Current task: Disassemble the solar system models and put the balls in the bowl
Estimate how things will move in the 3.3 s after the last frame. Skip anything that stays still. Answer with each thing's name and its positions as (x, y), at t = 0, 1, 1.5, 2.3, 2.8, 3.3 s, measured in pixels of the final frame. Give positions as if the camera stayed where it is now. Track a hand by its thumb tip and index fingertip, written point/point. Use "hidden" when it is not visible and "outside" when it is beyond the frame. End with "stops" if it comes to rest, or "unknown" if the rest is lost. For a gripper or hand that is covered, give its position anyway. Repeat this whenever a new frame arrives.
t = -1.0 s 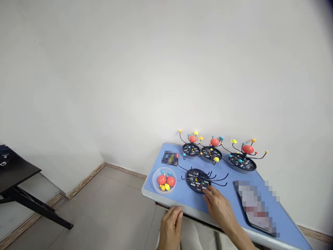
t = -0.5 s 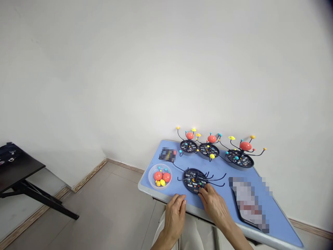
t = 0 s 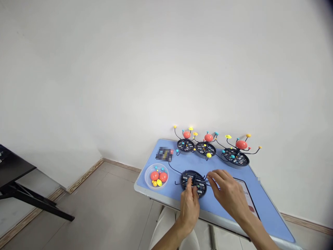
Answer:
left hand: (194, 186)/(191, 178) (197, 179)/(200, 182) (197, 179)/(200, 177) (198, 178)/(198, 178) (196, 169)/(197, 177) (195, 169)/(198, 177)
right hand: (208, 176)/(205, 177) (197, 174)/(199, 179) (198, 171)/(198, 177) (200, 175)/(198, 178) (200, 174)/(199, 179) (200, 165)/(200, 169)

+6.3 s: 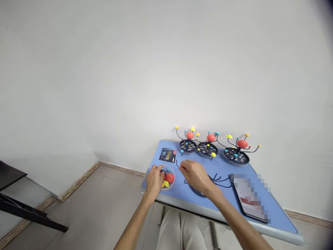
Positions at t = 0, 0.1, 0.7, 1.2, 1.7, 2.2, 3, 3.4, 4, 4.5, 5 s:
black bent rod: (214, 176) (213, 176) (206, 175) (206, 174) (211, 179) (202, 208) (201, 211) (210, 241) (210, 206) hidden hidden
small black connector: hidden hidden hidden hidden hidden hidden (193, 222) (204, 244) (166, 204) (158, 170) hidden
left hand: (160, 172)/(163, 166) (162, 171)/(163, 166) (209, 181)/(202, 175) (205, 181)/(207, 178) (206, 182)/(199, 174) (200, 199)/(200, 207) (201, 218)/(203, 215) (208, 246)/(210, 244) (163, 203)/(167, 201) (155, 172)/(159, 169) (165, 178)/(166, 174)
right hand: (182, 166)/(181, 172) (197, 163)/(196, 168) (207, 175)/(204, 176) (208, 174)/(205, 176) (213, 178)/(213, 183) (209, 211)/(208, 215) (201, 227)/(201, 228) unknown

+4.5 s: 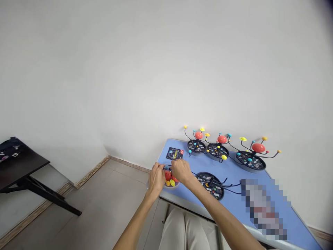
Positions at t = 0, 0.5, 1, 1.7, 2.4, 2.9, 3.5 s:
black curved rod: (224, 181) (224, 181) hidden hidden (219, 170) (217, 184) (211, 212)
left hand: (161, 170)/(166, 167) (171, 176)/(173, 172) (215, 200)/(211, 187) (212, 183)/(214, 181) (213, 181)/(209, 175) (219, 213)/(215, 219) (200, 205)/(198, 211)
right hand: (172, 165)/(173, 167) (188, 182)/(188, 187) (220, 180)/(218, 177) (212, 179)/(210, 176) (220, 172)/(216, 173) (218, 219)/(216, 223) (225, 220)/(218, 200)

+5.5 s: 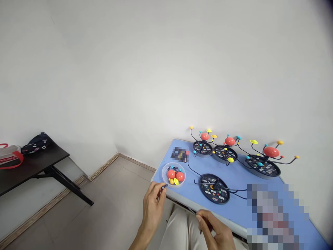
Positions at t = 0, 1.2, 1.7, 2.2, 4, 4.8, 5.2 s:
small black connector: (164, 187) (168, 179) (168, 179) (168, 179) hidden hidden hidden
black curved rod: (233, 191) hidden (217, 180) (220, 177) (244, 241) hidden hidden
small black connector: hidden hidden hidden hidden (173, 216) (170, 190) (168, 178)
left hand: (165, 187)/(167, 185) (202, 196)/(202, 188) (220, 187)/(216, 179) unknown
right hand: (196, 212)/(194, 216) (225, 175)/(222, 176) (221, 181)/(216, 182) (227, 176)/(221, 178) (245, 241)/(239, 243) (180, 170)/(178, 171) (212, 196)/(207, 196)

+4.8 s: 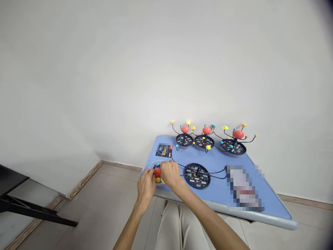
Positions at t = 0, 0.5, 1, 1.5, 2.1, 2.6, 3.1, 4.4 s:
small black connector: (155, 191) (153, 179) (153, 179) hidden hidden hidden hidden hidden
black L-shaped rod: (181, 174) (181, 174) (181, 174) (181, 174) (184, 163) (183, 163) (182, 168) (184, 165)
left hand: (152, 174)/(156, 171) (174, 192)/(176, 191) (200, 193)/(201, 192) (198, 182)/(198, 183) (194, 183)/(197, 182) (194, 184)/(196, 183) (187, 166)/(183, 166) (199, 188)/(204, 190)
right hand: (164, 167)/(163, 169) (196, 185)/(192, 187) (206, 170)/(199, 164) (200, 171)/(196, 170) stops

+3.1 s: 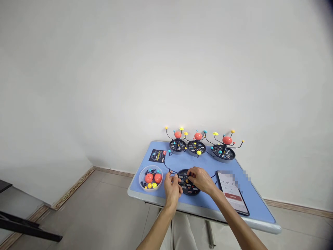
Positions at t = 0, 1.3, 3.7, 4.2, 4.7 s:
black L-shaped rod: (173, 173) (174, 170) (101, 216) (129, 182) hidden
left hand: (177, 171)/(175, 172) (189, 194)/(194, 196) (101, 209)/(107, 218) (135, 180)/(138, 187) (144, 176)/(147, 178)

